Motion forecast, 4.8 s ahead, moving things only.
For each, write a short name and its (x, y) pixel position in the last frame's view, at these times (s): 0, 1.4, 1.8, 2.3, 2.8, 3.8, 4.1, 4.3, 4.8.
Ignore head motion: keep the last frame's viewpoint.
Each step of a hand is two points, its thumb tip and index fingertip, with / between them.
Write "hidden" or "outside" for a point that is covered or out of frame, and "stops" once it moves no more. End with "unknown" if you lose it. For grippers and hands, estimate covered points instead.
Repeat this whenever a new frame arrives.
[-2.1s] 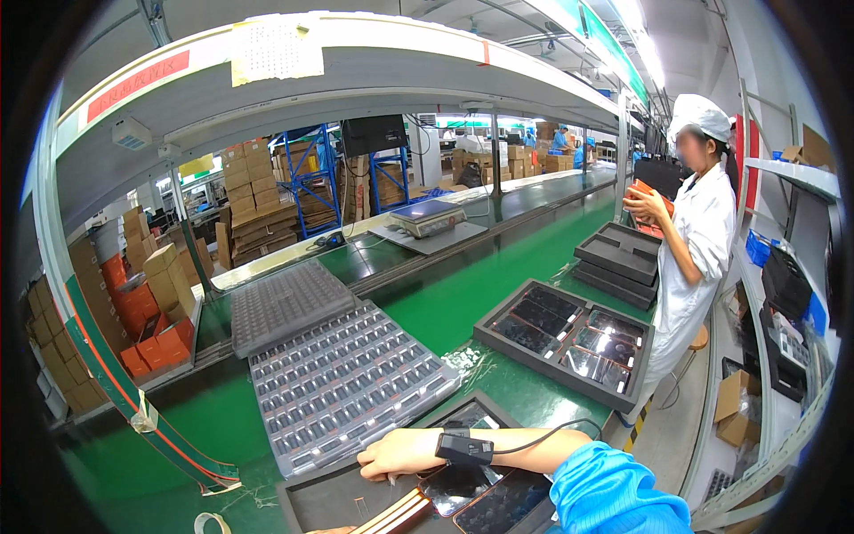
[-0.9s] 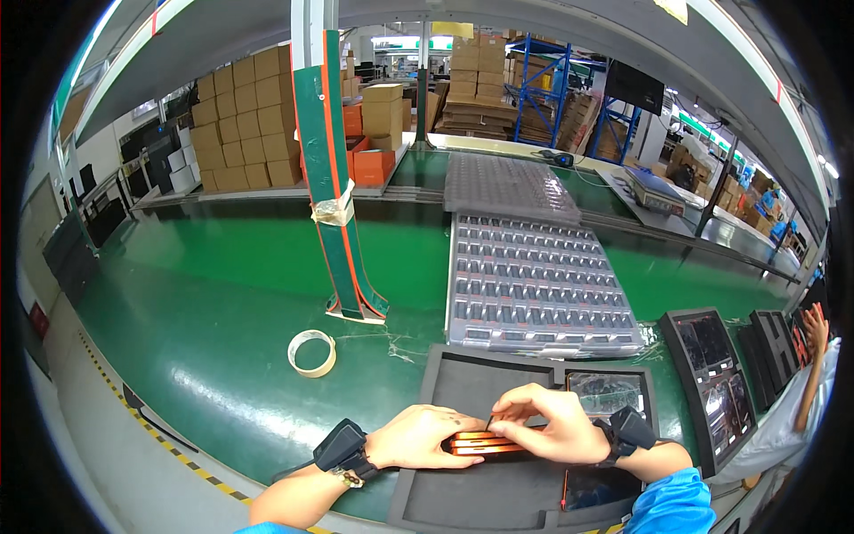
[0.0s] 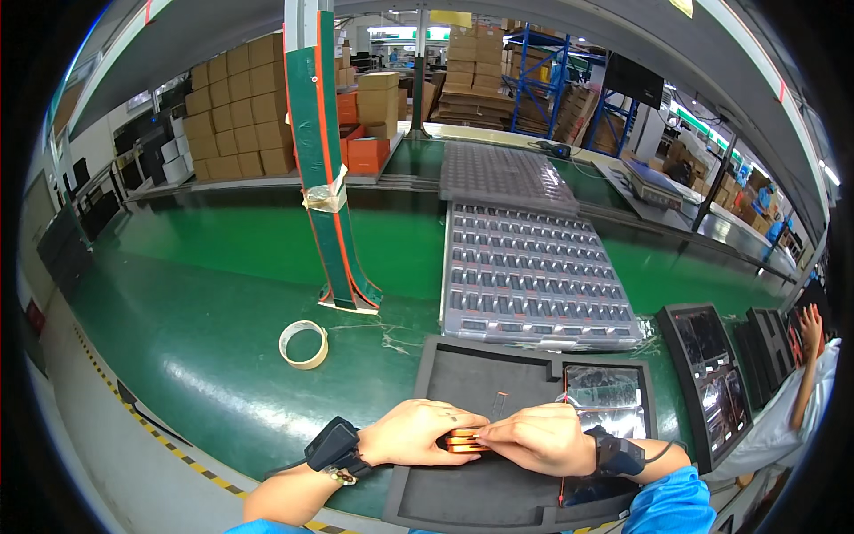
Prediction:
stack of three orange phones: (464, 441) (512, 436) (487, 441) (465, 442) (468, 437) (515, 434) (518, 427) (524, 406) (497, 374)
small SIM card tray: (502, 399) (507, 393) (510, 415) (475, 443) hidden hidden hidden hidden hidden
left hand: (473, 458)/(487, 424) (472, 459)/(484, 424) (468, 458)/(481, 424) (470, 458)/(485, 425) (467, 453)/(484, 420) (491, 468)/(490, 403) (502, 462)/(506, 394) (498, 427)/(514, 365) (465, 406)/(488, 343)
right hand: (491, 447)/(485, 436) (514, 394)/(516, 383) (518, 428)/(518, 419) (484, 453)/(482, 441) (481, 460)/(483, 450) (549, 427)/(544, 419) (538, 429)/(535, 423) (541, 426)/(540, 405) (639, 343)/(648, 329)

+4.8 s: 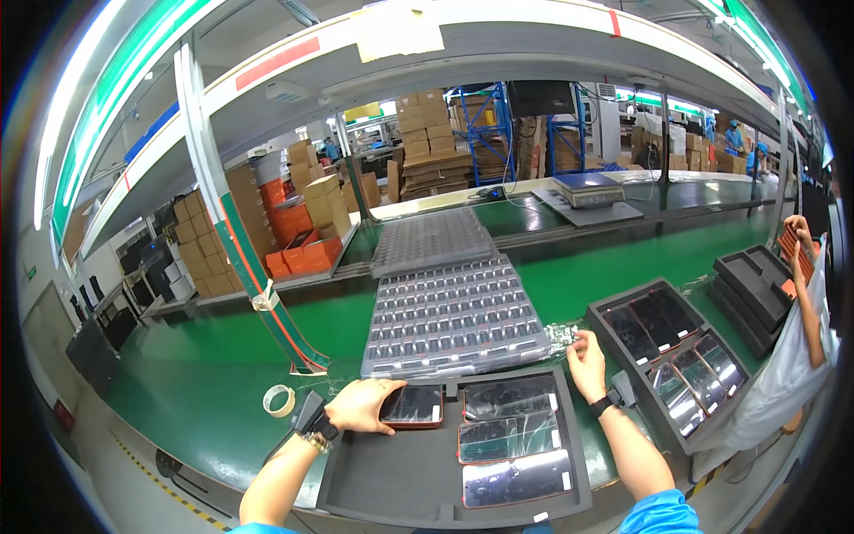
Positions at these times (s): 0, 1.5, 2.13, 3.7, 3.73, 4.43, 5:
stack of three orange phones: (411, 405) hidden hidden (421, 424) stops
stack of three orange phones: (508, 438) (508, 438) (508, 438) (508, 440) (507, 440) (517, 427) (476, 417)
left hand: (392, 433)/(402, 382) (379, 477)/(398, 432) (374, 490)/(387, 440) (524, 501)/(552, 474) (525, 500)/(553, 473) (525, 454)/(548, 435) (508, 455)/(536, 432)
right hand: (567, 350)/(573, 334) (536, 366)/(537, 359) (536, 367)/(536, 363) (554, 368)/(548, 369) (554, 369)/(549, 369) (554, 368)/(551, 368) (601, 373)/(617, 266)

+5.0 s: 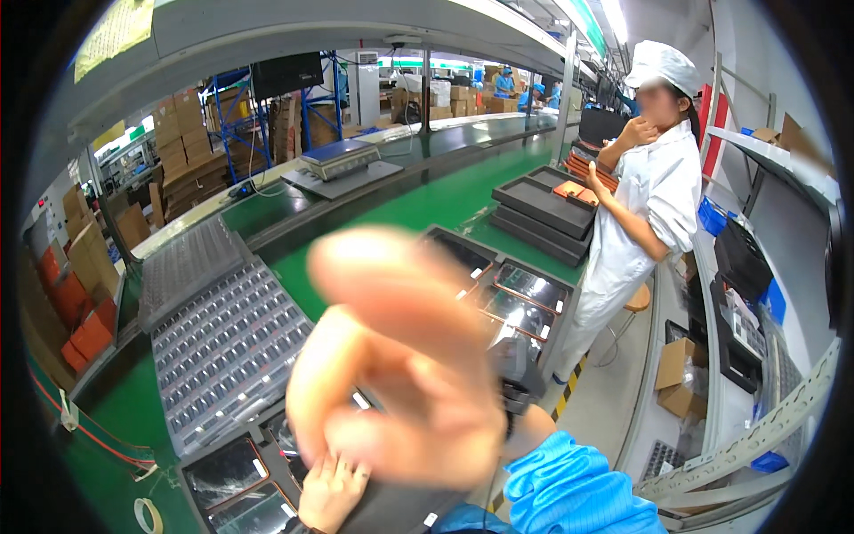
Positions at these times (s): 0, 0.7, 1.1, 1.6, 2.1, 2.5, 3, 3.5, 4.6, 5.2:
stack of three orange phones: (302, 447) (348, 446) (341, 453) (345, 442) (328, 388) (333, 408) (328, 399) (325, 410) (364, 437) hidden
left hand: (357, 470)/(368, 438) (372, 469)/(372, 441) (379, 475)/(391, 445) (369, 459)/(383, 428) (306, 412)/(304, 384) (330, 420)/(321, 397) (325, 415)/(329, 390) (320, 434)/(297, 414) (336, 476)/(324, 448) unknown
right hand: (355, 429)/(302, 271) (353, 345)/(346, 346) (346, 359)/(342, 359) (351, 361)/(349, 357) (347, 357)/(350, 359) (352, 361)/(351, 361) (353, 358)/(347, 358) (355, 356)/(351, 356) (244, 296)/(248, 297) (200, 307)/(214, 297)

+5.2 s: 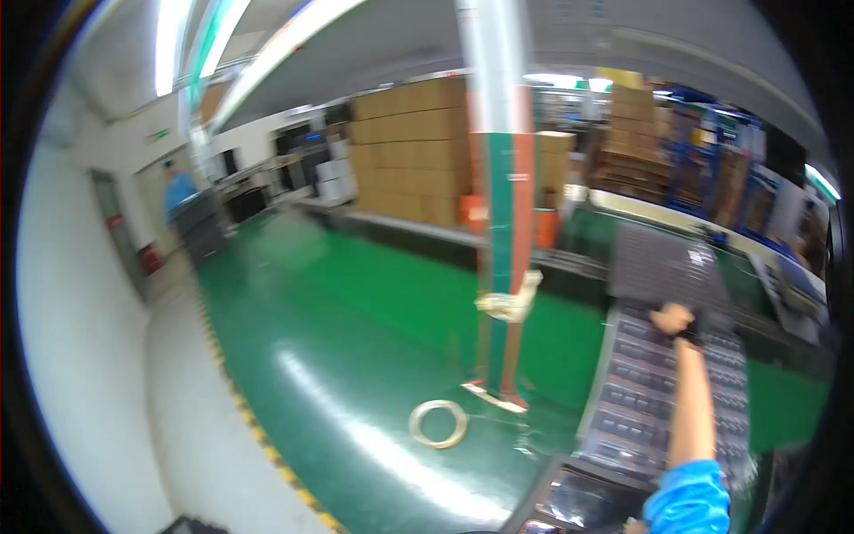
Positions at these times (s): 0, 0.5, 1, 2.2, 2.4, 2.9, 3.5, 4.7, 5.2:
right hand: (656, 316)/(668, 318) (668, 319)/(680, 316) (652, 308)/(663, 310) (642, 316)/(652, 315) (645, 315)/(649, 313) (637, 311)/(642, 311) (637, 312)/(645, 311) outside/(676, 526) (680, 531)/(682, 515)

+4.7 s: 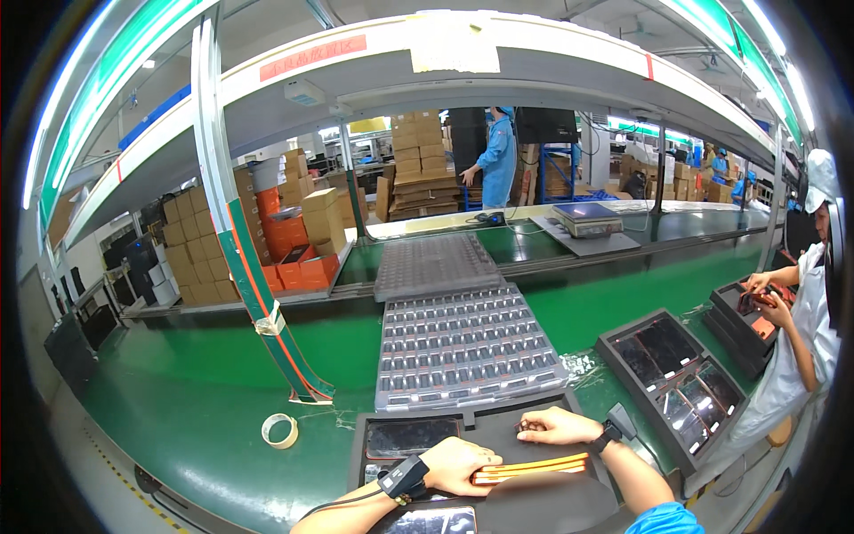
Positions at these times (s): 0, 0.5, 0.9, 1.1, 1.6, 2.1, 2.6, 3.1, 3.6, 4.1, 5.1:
stack of three orange phones: (531, 469) (528, 483) (526, 484) (530, 482) (518, 494) (529, 489) (522, 493) (512, 495) (545, 484) (543, 486) (511, 492)
small SIM card tray: hidden hidden (539, 419) (525, 430) (509, 468) (522, 465) (518, 478) (512, 477) hidden hidden hidden
small SIM card tray: (524, 427) (517, 433) (515, 445) (515, 445) (515, 445) (515, 445) (515, 445) (515, 445) (515, 445) (518, 448) (503, 479)
left hand: (495, 489)/(486, 472) (483, 501)/(491, 472) (483, 502)/(492, 471) (491, 498)/(491, 473) (508, 508)/(497, 490) (511, 503)/(499, 489) (511, 506)/(506, 487) (510, 505)/(508, 484) (511, 507)/(498, 490) (513, 507)/(501, 488) (509, 503)/(504, 485)
right hand: (518, 438)/(524, 433) (523, 433)/(514, 421) (538, 421)/(534, 417) (545, 430)/(534, 421) (530, 470)/(509, 461) (525, 466)/(532, 461) (524, 476)/(539, 469) (519, 488)/(518, 475) (548, 442)/(539, 432) (526, 454)/(520, 445) (523, 483)/(529, 463)

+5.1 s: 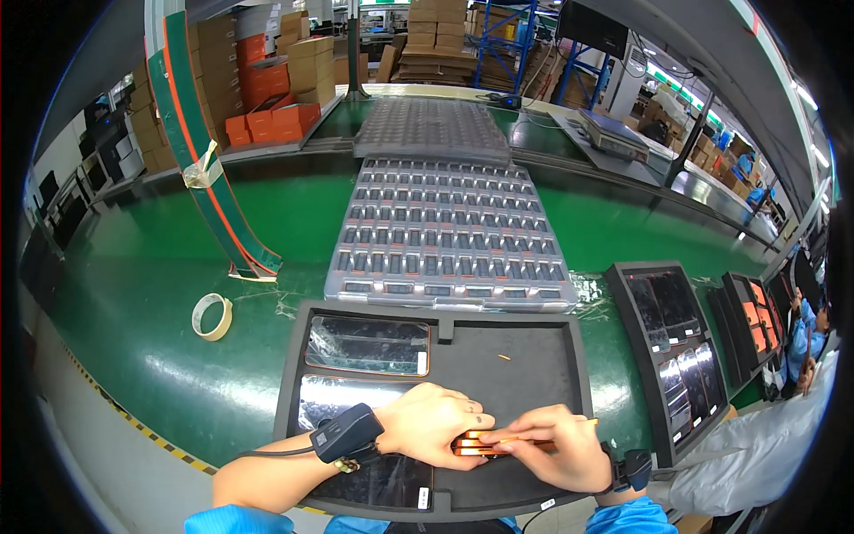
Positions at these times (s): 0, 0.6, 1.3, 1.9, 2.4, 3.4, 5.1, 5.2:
stack of three orange phones: (484, 443) (486, 443) (523, 439) (521, 440) (490, 440) (492, 438) (515, 357) (507, 353)
small SIM card tray: (506, 350) (506, 350) (502, 351) (540, 374) (485, 452) hidden hidden hidden
left hand: (480, 457)/(477, 432) (480, 458)/(479, 434) (484, 460)/(464, 432) (485, 459)/(473, 430) (480, 458)/(473, 433) (467, 467)/(483, 434) (468, 389)/(480, 334) (476, 392)/(471, 324)
right hand: (507, 445)/(522, 422) (493, 456)/(496, 444) (514, 355)/(504, 345) (552, 391)/(543, 370) (491, 461)/(496, 453) (488, 478)/(497, 461) (542, 384)/(542, 325) (534, 385)/(533, 324)

